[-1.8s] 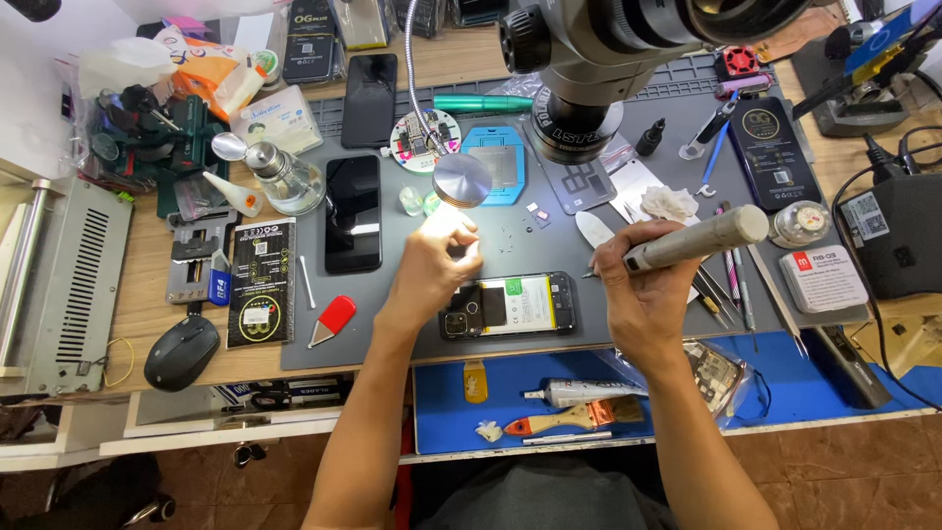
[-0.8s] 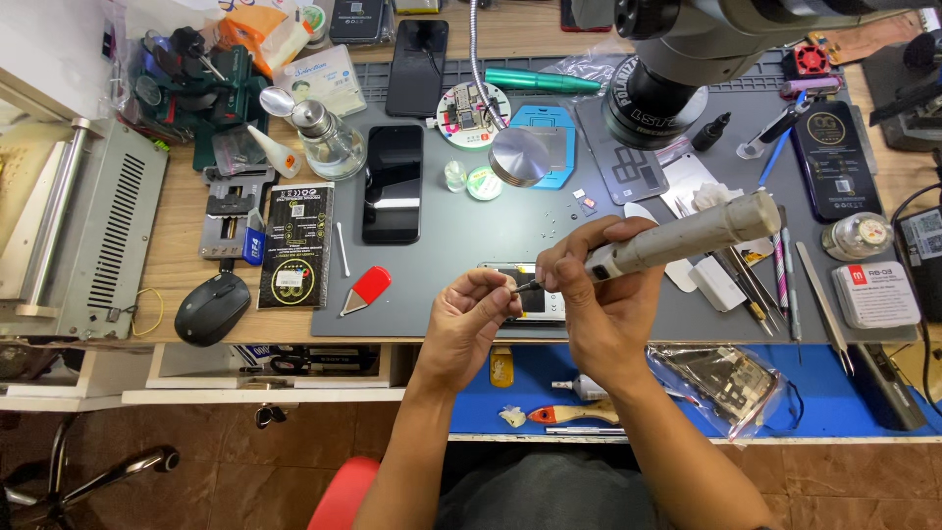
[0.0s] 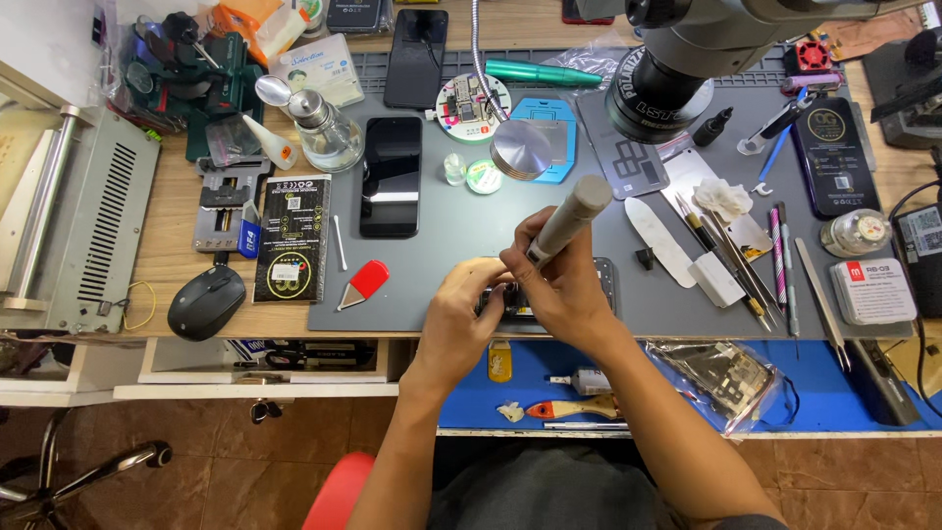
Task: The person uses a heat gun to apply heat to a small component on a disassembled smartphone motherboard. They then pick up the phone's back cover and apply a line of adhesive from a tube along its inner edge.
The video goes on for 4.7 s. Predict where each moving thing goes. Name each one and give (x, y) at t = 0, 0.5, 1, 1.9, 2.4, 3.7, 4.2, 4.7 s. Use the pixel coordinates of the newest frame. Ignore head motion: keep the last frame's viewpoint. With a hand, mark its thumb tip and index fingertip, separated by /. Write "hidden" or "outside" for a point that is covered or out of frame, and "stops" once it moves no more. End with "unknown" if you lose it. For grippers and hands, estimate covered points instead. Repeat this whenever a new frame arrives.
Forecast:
grey electric screwdriver: (564, 225) (553, 222) (542, 225) (558, 216) (553, 219) (523, 234) (699, 220) (777, 249)
left hand: (503, 285)/(518, 265) (501, 288)/(516, 273) (490, 277)/(504, 266) (471, 263)/(488, 250) (472, 263)/(488, 252) (496, 221)/(502, 209) (505, 223)/(511, 214) (540, 234)/(544, 230)
right hand: (511, 251)/(534, 224) (502, 257)/(522, 234) (501, 260)/(518, 234) (506, 252)/(525, 225) (503, 255)/(518, 228) (500, 266)/(512, 246) (614, 234)/(653, 205) (688, 250)/(735, 231)

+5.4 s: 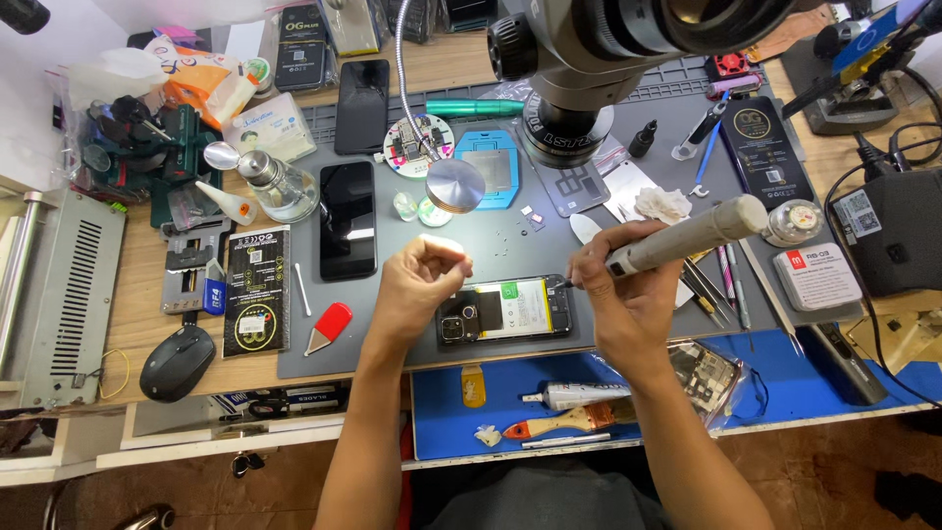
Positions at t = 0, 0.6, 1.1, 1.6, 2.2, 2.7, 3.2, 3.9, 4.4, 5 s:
grey electric screwdriver: (679, 241) (597, 251) (532, 246) (497, 271) (458, 306) (457, 302) (511, 281) (577, 257) (576, 247) (535, 236)
left hand: (473, 270)/(464, 257) (471, 319)/(452, 303) (475, 331)/(460, 312) (457, 347)/(470, 326) (469, 259)/(474, 252) (495, 254)/(489, 250) (436, 273)/(425, 262) (448, 307)/(449, 294) (452, 311)/(445, 298) (471, 321)/(457, 301)
right hand: (583, 255)/(621, 226) (504, 277)/(538, 247) (468, 288)/(491, 255) (451, 312)/(463, 290) (443, 333)/(458, 317) (445, 330)/(457, 315) (460, 310)/(475, 283) (488, 274)/(522, 250) (487, 270)/(518, 245) (466, 276)/(491, 246)

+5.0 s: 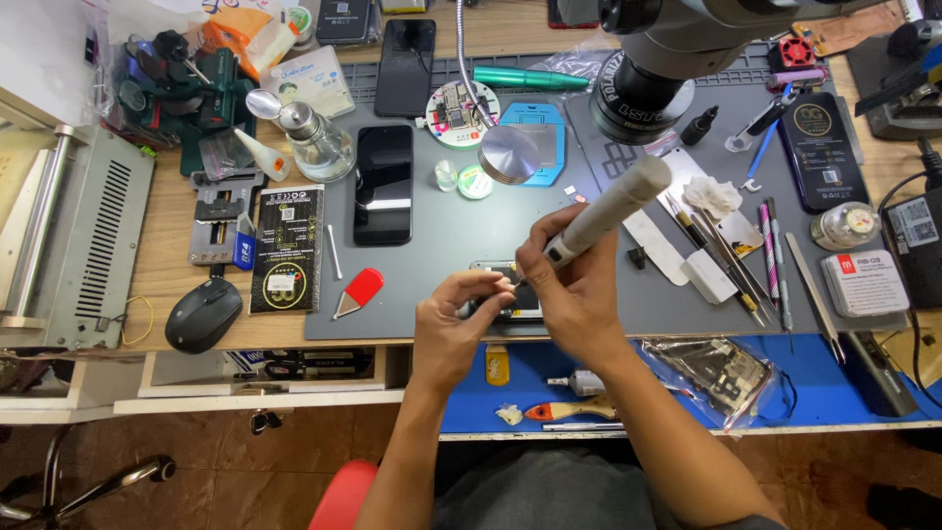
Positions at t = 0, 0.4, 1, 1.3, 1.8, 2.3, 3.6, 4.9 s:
grey electric screwdriver: (603, 213) (551, 234) (519, 247) (500, 255) (504, 257) (526, 261) (799, 241) (626, 251)
left hand: (514, 298)/(503, 277) (496, 298)/(508, 280) (481, 256)/(490, 242) (521, 219)/(527, 209) (554, 208)/(551, 201) (542, 207)/(544, 194) (551, 210)/(548, 197) (464, 253)/(467, 244)
right hand: (523, 249)/(554, 221) (498, 264)/(519, 240) (486, 282)/(498, 257) (486, 288)/(501, 272) (485, 286)/(503, 272) (491, 285)/(505, 271) (702, 231)/(748, 222) (516, 234)/(566, 229)

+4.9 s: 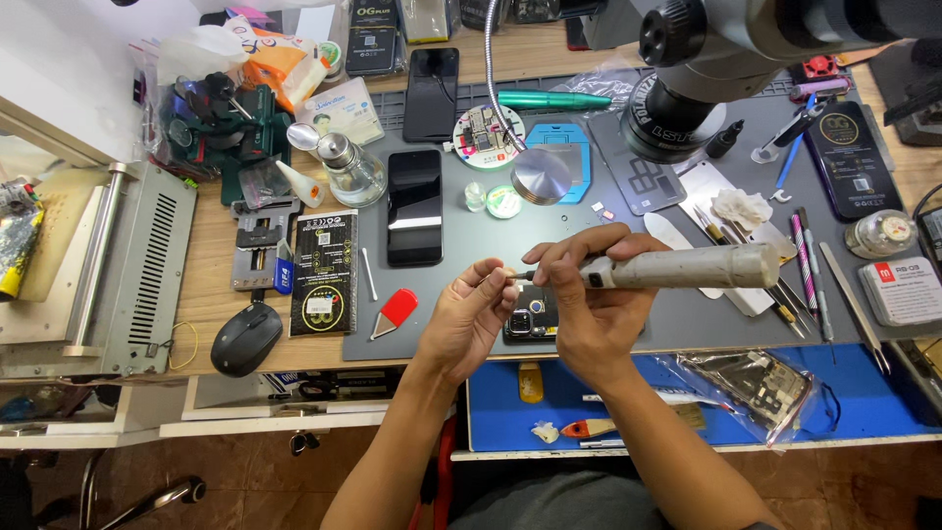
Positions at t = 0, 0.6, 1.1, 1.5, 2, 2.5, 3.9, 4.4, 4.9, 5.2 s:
grey electric screwdriver: (674, 269) (548, 223) (526, 226) (520, 231) (517, 237) (509, 238) (731, 250) (648, 234) (544, 239) (530, 264)
left hand: (498, 272)/(500, 263) (494, 291)/(503, 269) (492, 290)/(500, 274) (486, 282)/(496, 276) (484, 285)/(494, 271) (489, 267)/(497, 260) (526, 294)/(516, 283) (515, 301)/(499, 286) (496, 312)/(507, 293) (486, 335)/(499, 313)
right hand: (562, 255)/(612, 250) (496, 251)/(521, 232) (486, 256)/(505, 236) (483, 262)/(499, 241) (483, 264)/(496, 243) (482, 270)/(494, 249) (616, 261)/(663, 242) (551, 255)/(590, 232) (497, 274)/(515, 252) (485, 305)/(500, 282)

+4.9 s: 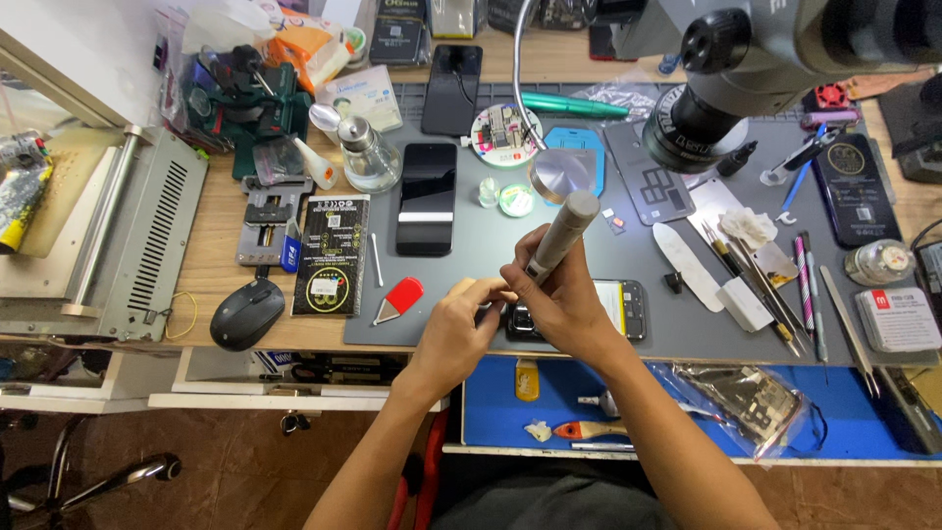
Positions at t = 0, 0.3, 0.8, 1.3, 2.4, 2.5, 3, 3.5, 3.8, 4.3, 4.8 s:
grey electric screwdriver: (559, 238) (544, 261) (544, 266) (542, 267) (528, 284) (528, 284) (684, 266) (581, 363) (544, 376) (539, 378) (617, 280)
left hand: (503, 308)/(516, 289) (491, 329)/(506, 309) (490, 328)/(506, 310) (488, 327)/(503, 317) (507, 334)/(490, 332) (510, 332)/(493, 329) (525, 327)/(522, 312) (526, 325)/(518, 317) (525, 326)/(520, 317) (514, 329)/(517, 302) (497, 328)/(513, 309)
right hand: (509, 269)/(529, 249) (495, 298)/(513, 276) (497, 301)/(514, 276) (496, 304)/(513, 280) (490, 316)/(500, 296) (491, 315)/(501, 295) (594, 283)/(631, 266) (595, 371)/(562, 318) (564, 388)/(531, 328) (560, 391)/(532, 331) (547, 301)/(574, 289)

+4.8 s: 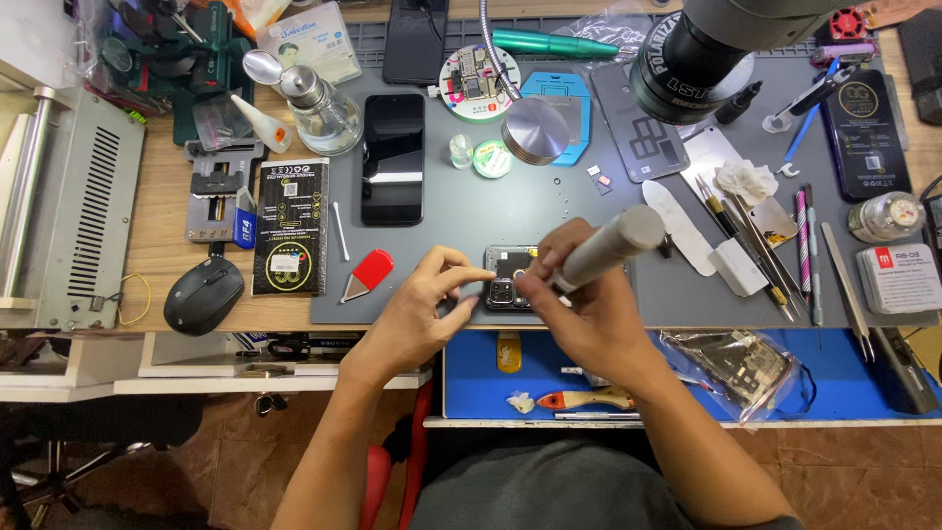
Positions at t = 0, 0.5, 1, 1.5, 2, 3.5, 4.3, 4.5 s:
grey electric screwdriver: (601, 252) (526, 246) (501, 266) (657, 256) (861, 257) (742, 238) (541, 220) (533, 222)
left hand: (474, 303)/(490, 283) (466, 294)/(481, 280) (471, 291)/(482, 279) (509, 229)/(513, 223) (564, 217)/(556, 214) (527, 290)/(505, 276) (483, 293)/(492, 272) (483, 294)/(491, 279)
right hand: (523, 277)/(553, 264) (470, 278)/(490, 262) (459, 295)/(468, 279) (562, 255)/(601, 252) (734, 226)/(791, 237) (611, 242)/(665, 231) (487, 255)/(507, 241) (482, 261)/(500, 246)

